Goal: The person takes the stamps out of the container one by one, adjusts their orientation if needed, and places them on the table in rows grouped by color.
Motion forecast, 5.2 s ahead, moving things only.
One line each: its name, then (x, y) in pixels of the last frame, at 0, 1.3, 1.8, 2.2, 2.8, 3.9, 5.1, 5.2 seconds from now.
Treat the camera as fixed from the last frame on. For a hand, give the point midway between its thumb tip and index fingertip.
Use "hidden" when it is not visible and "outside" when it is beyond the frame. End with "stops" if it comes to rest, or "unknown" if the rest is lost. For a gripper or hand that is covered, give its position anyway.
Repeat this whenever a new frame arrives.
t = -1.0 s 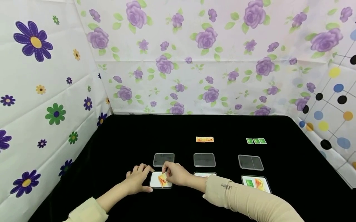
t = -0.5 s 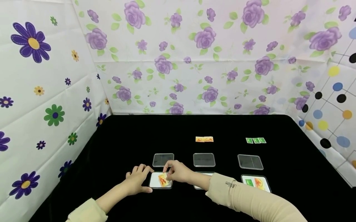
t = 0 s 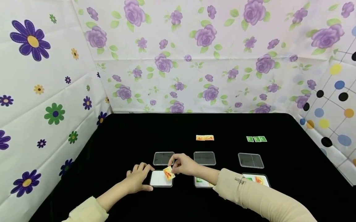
orange stamp: (169, 174) (183, 159) (189, 158) (193, 152) (195, 144) (192, 138) stops
right hand: (169, 168) (182, 155) (188, 153) (192, 148) (193, 140) (190, 135) (190, 131) (191, 131)

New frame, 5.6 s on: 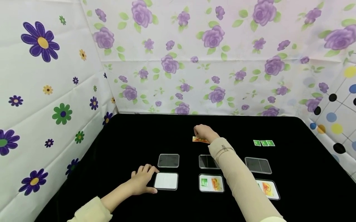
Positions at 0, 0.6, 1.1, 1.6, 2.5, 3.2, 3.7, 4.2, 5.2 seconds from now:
left hand: (157, 180) (157, 180) (157, 180) (157, 180) (157, 180) (167, 180) (185, 178) (194, 178) (201, 180)
right hand: (196, 134) (199, 137) (201, 139) (200, 139) (206, 138) (212, 144) (217, 149) (220, 157) (214, 170)

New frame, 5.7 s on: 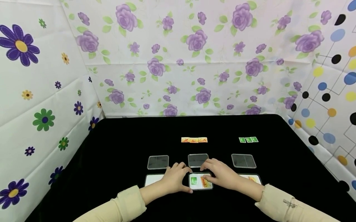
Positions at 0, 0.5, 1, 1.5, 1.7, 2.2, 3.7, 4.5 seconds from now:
right hand: (199, 173) (197, 176) (194, 179) (193, 178) (194, 178) (195, 179) (192, 176) (193, 176)

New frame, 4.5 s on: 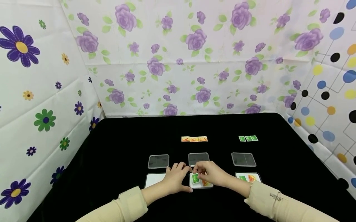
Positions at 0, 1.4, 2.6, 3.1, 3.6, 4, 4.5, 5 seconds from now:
green stamp: (196, 178) (203, 155) (225, 139) (231, 138) (235, 138) stops
right hand: (193, 174) (200, 152) (222, 137) (228, 136) (231, 135) (231, 134) (232, 135) (234, 136)

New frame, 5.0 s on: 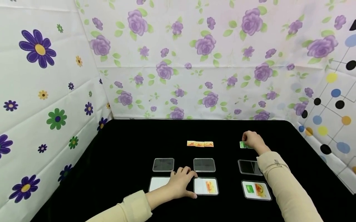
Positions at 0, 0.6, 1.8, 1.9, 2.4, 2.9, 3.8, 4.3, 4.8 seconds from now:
right hand: (241, 142) (239, 142) (242, 144) (242, 144) (243, 145) (237, 149) (228, 157) (221, 168) (214, 181)

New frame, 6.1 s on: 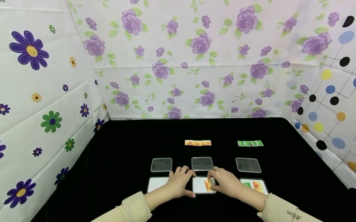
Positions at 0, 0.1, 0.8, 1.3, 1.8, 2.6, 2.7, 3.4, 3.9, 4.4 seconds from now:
orange stamp: (209, 185) (209, 185) (209, 185) (210, 185) (210, 185) (211, 183) (211, 181) (211, 165) (213, 162) (214, 157)
right hand: (207, 182) (207, 182) (207, 183) (208, 182) (207, 182) (207, 181) (207, 180) (208, 162) (209, 160) (211, 156)

